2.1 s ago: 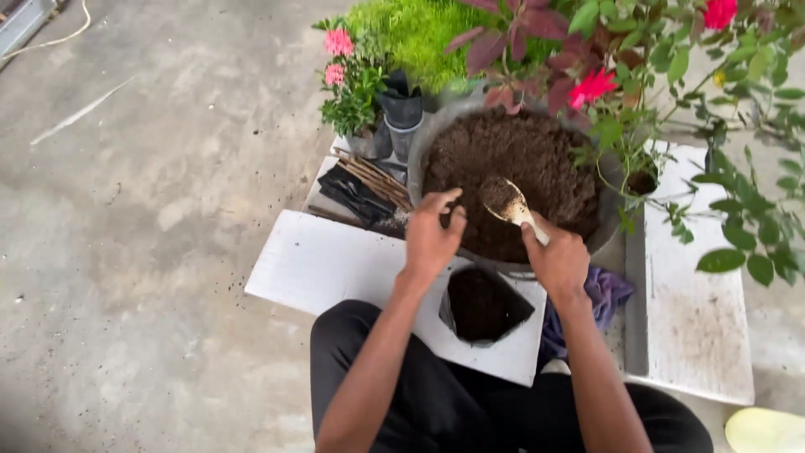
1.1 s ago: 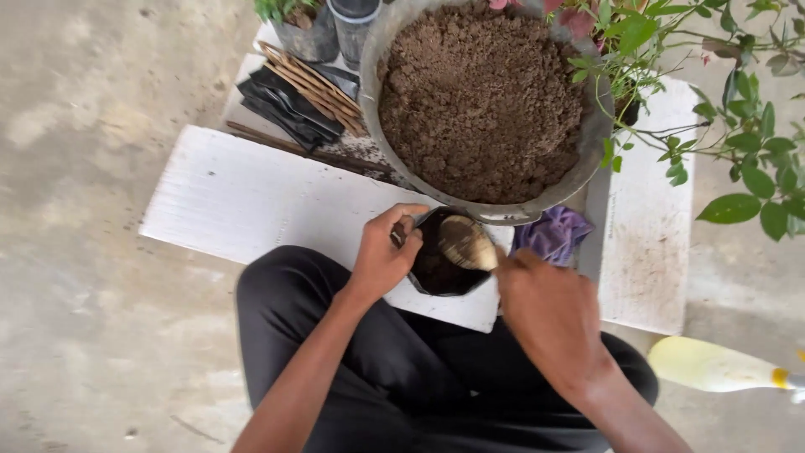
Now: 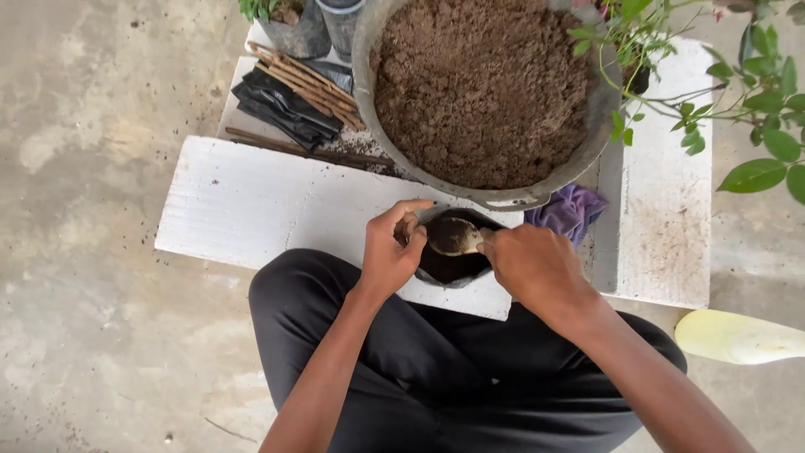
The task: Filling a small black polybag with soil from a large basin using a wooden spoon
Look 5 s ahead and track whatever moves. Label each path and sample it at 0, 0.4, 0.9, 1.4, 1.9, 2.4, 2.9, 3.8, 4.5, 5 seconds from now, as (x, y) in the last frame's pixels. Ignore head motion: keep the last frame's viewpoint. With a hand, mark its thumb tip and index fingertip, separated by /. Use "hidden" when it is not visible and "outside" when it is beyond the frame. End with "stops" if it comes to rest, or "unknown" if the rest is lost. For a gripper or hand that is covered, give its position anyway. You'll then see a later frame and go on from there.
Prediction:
cream-colored spoon: (467, 238) (479, 261) (466, 240) (516, 220) (540, 77) (546, 67) (512, 104) (500, 137) (446, 115) (499, 125)
left hand: (417, 227)/(433, 204) (416, 228)/(430, 204) (417, 228)/(432, 204) (416, 188)/(427, 165) (400, 182)/(375, 143) (403, 191)/(381, 155) (409, 192)/(395, 155) (420, 190)/(406, 164) (411, 203)/(405, 173) (314, 100)/(320, 80)
right hand: (502, 246)/(507, 269) (511, 272)/(515, 285) (492, 248)/(491, 261) (548, 222)/(540, 207) (544, 117)/(553, 101) (584, 109)/(563, 59) (543, 135)/(528, 109) (518, 149)/(530, 155) (473, 131)/(480, 140) (519, 137)/(522, 118)

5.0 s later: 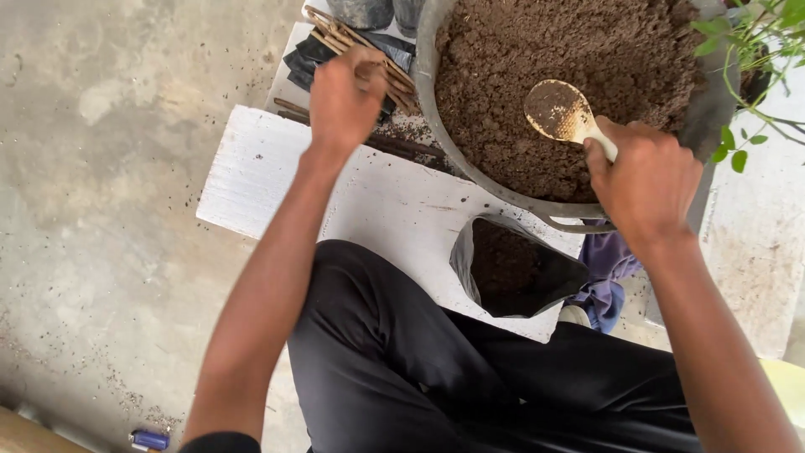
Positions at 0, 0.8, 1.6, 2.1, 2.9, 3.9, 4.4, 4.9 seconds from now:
cream-colored spoon: (579, 126) (574, 128) (568, 138) (574, 144) (594, 153) (594, 153) (594, 153) (579, 148)
brown stem cutting: hidden hidden (361, 66) (365, 57) (500, 195) (535, 264) (518, 265) (498, 260)
left hand: (371, 80)/(381, 57) (369, 96)/(371, 81) (371, 85)/(378, 73) (378, 78)/(385, 83) (490, 200)/(479, 185) (479, 261)/(488, 211) (510, 262)/(517, 215) (525, 285)/(533, 246)
right hand: (601, 142)/(607, 119) (590, 152)/(598, 130) (588, 160)/(595, 137) (589, 166)/(599, 145) (536, 231)/(538, 184) (520, 265)/(526, 270) (516, 274)/(518, 279) (593, 194)/(606, 172)

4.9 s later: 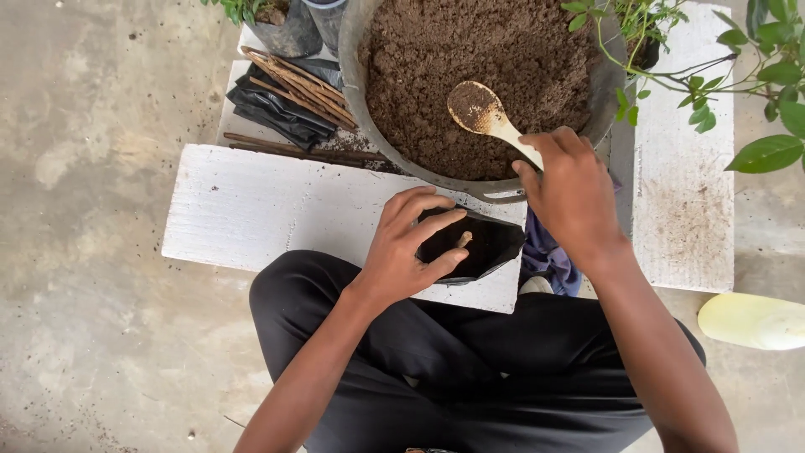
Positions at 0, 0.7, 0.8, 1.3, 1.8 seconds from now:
cream-colored spoon: (496, 122) (490, 122) (491, 121) (493, 118) (476, 142)
left hand: (467, 249)/(469, 214) (420, 168)/(410, 153) (420, 167)/(407, 155) (423, 167)/(406, 149) (417, 185)/(404, 164)
right hand: (519, 162)/(527, 141) (517, 152)/(514, 132) (516, 151)/(516, 134) (518, 145)/(519, 124) (510, 150)/(497, 130)

